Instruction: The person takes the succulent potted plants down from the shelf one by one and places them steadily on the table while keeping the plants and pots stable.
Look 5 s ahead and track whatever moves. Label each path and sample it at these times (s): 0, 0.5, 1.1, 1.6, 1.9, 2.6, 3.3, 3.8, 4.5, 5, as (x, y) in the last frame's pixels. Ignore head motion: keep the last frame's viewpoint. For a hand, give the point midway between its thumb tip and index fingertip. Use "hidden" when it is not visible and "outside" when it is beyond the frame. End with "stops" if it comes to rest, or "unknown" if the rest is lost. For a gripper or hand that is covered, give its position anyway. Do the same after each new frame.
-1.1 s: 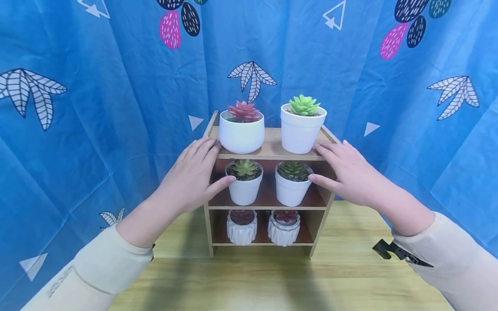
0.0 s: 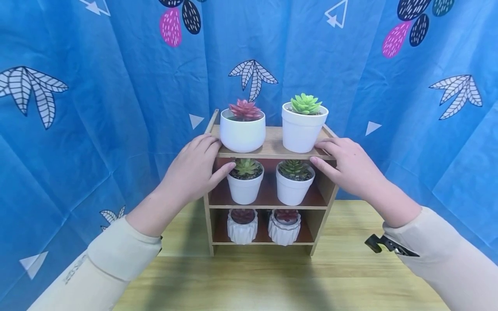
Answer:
bright green succulent in tapered white pot: (303, 126) (303, 126) (303, 126) (303, 126) (303, 126) (303, 126) (303, 126) (304, 127) (308, 130) (313, 133)
right hand: (310, 153) (311, 151) (315, 134) (315, 121) (314, 119) (307, 115) (304, 114) (305, 114) (309, 117) (314, 120)

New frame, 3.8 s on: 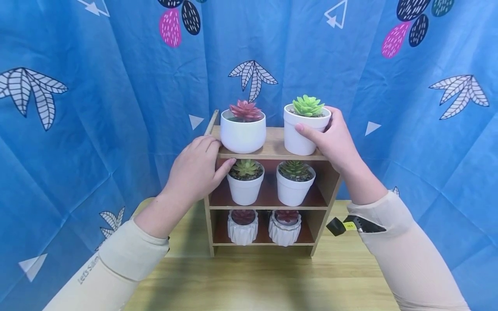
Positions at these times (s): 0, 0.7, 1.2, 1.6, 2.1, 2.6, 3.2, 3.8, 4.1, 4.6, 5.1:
bright green succulent in tapered white pot: (305, 128) (308, 130) (314, 134) (323, 138) (329, 142) (337, 148) (346, 157) (355, 163) (360, 167) (367, 175) (373, 179)
right hand: (305, 115) (310, 117) (315, 120) (324, 125) (330, 129) (337, 136) (347, 144) (357, 153) (361, 158) (369, 166) (376, 172)

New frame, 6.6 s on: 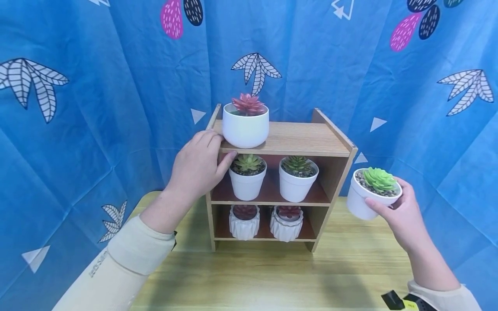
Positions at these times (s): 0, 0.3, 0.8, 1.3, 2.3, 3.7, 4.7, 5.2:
bright green succulent in tapered white pot: (373, 194) (372, 197) (366, 203) (361, 209) (354, 218) (342, 227) (336, 234) (335, 235)
right hand: (374, 189) (372, 193) (369, 199) (363, 205) (354, 215) (343, 223) (336, 228) (335, 230)

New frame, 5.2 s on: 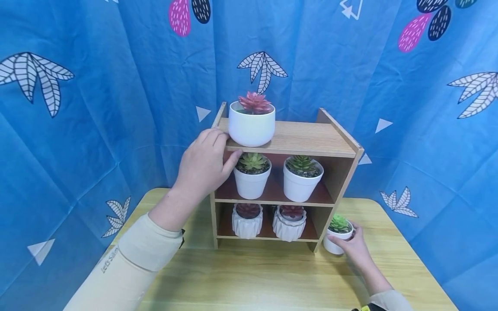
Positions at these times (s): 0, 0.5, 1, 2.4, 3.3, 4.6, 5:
right hand: (338, 230) (337, 232) (337, 234) (344, 234) (346, 229) (345, 216) (346, 209)

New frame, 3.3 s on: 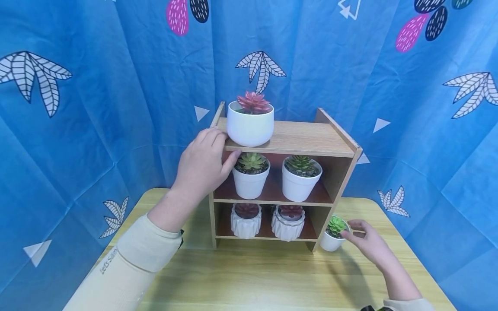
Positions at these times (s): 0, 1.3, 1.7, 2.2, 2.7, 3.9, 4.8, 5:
right hand: (343, 228) (343, 214) (344, 208) (345, 200) (344, 194) (335, 168) (317, 143) (313, 142)

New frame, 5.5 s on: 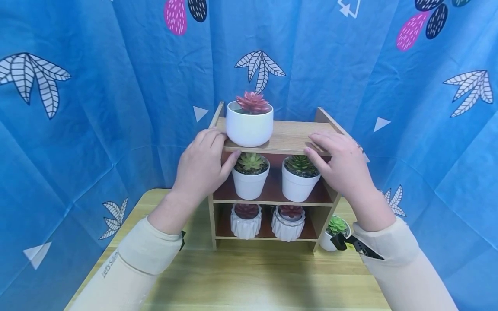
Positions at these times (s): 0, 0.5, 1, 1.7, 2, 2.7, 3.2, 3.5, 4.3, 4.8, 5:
red succulent in round white bowl pot: (250, 121) (250, 121) (250, 121) (250, 121) (250, 121) (250, 121) (250, 122) (250, 122) (243, 127) (231, 133) (228, 137)
left hand: (229, 146) (229, 146) (229, 145) (228, 139) (228, 129) (237, 111) (241, 111) (243, 114) (235, 118) (224, 124) (220, 128)

